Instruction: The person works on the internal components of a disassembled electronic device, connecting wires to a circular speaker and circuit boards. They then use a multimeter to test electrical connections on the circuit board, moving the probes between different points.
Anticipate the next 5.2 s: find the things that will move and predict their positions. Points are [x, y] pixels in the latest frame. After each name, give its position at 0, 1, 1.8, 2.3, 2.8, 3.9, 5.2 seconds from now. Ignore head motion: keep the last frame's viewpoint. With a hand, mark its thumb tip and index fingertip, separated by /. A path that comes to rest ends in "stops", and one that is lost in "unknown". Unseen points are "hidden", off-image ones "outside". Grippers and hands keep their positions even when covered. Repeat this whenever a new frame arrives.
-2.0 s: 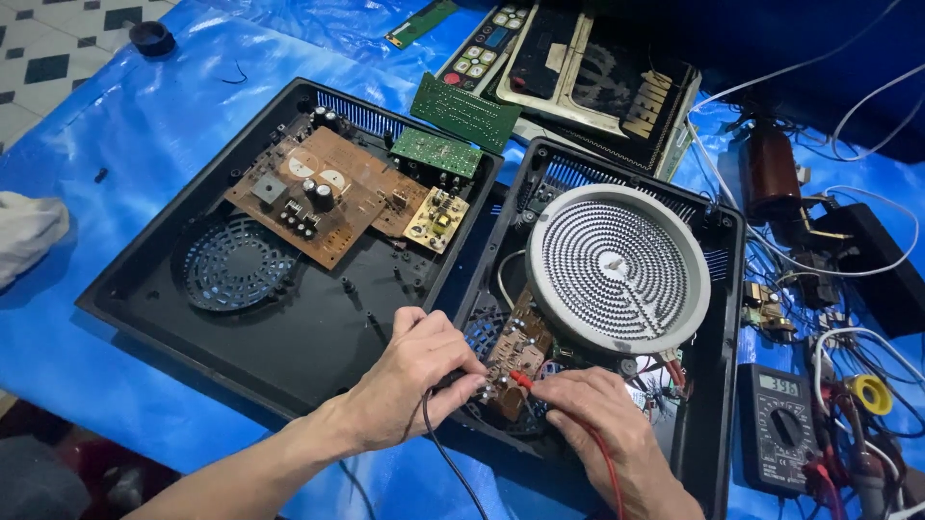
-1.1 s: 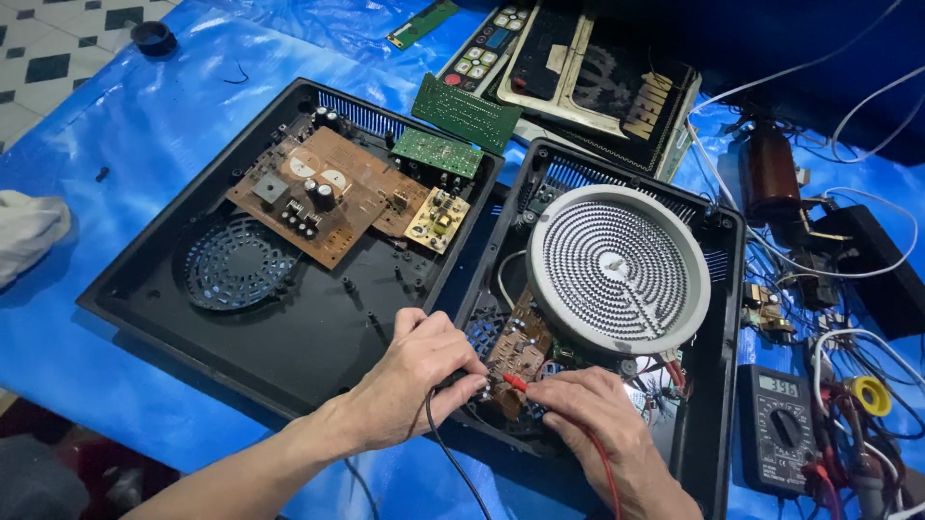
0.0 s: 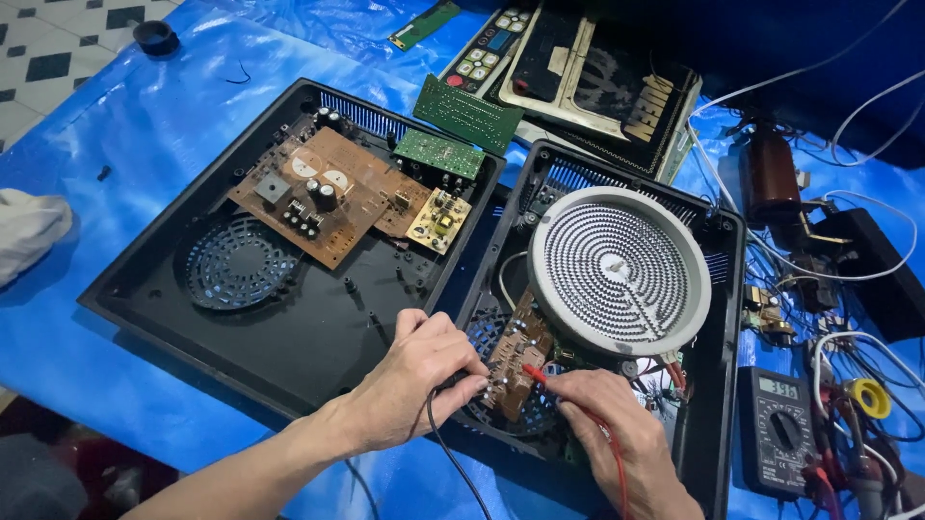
red multimeter probe: [542, 378] [542, 375] [547, 373] [550, 371] [553, 370] [563, 369] [549, 362]
black multimeter probe: [451, 380] [452, 381] [451, 380] [451, 379] [452, 379] [488, 348] [473, 343]
left hand: [486, 383]/[477, 382] [485, 383]/[476, 384] [485, 383]/[476, 382] [486, 383]/[477, 382] [485, 383]/[475, 384] [525, 352]/[516, 348] [505, 347]/[496, 347]

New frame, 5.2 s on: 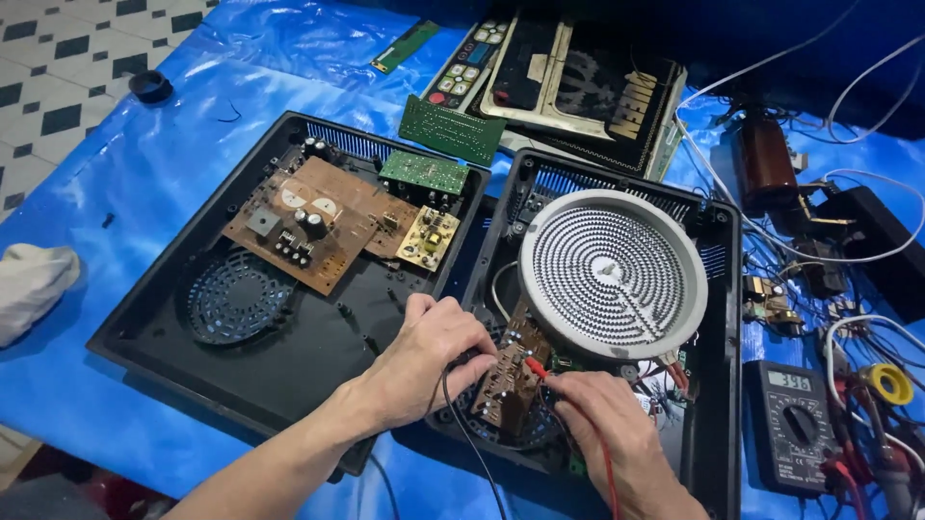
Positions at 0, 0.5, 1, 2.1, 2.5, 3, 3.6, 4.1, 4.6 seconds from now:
left hand: [496, 361]/[486, 362] [495, 364]/[489, 361] [497, 364]/[488, 362] [498, 371]/[487, 370] [497, 371]/[485, 371] [494, 371]/[483, 375] [498, 373]/[485, 375] [504, 383]/[493, 381] [501, 379]/[490, 379]

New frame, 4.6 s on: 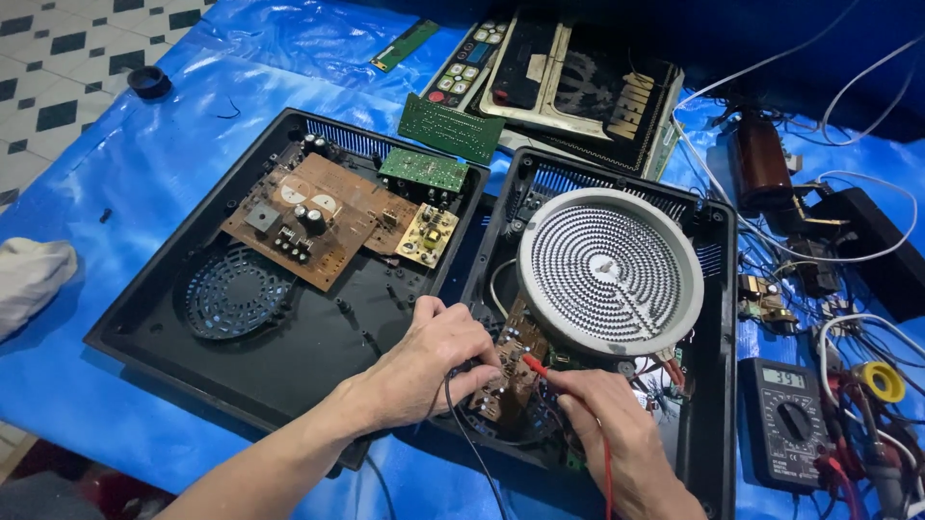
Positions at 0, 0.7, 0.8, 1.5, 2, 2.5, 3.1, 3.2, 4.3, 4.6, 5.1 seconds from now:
red multimeter probe: [542, 370] [536, 385] [536, 385] [531, 390] [540, 382] stops
right hand: [563, 399]/[547, 374] [554, 409]/[540, 393] [553, 410]/[541, 395] [552, 411]/[538, 395] [562, 404]/[548, 387] stops

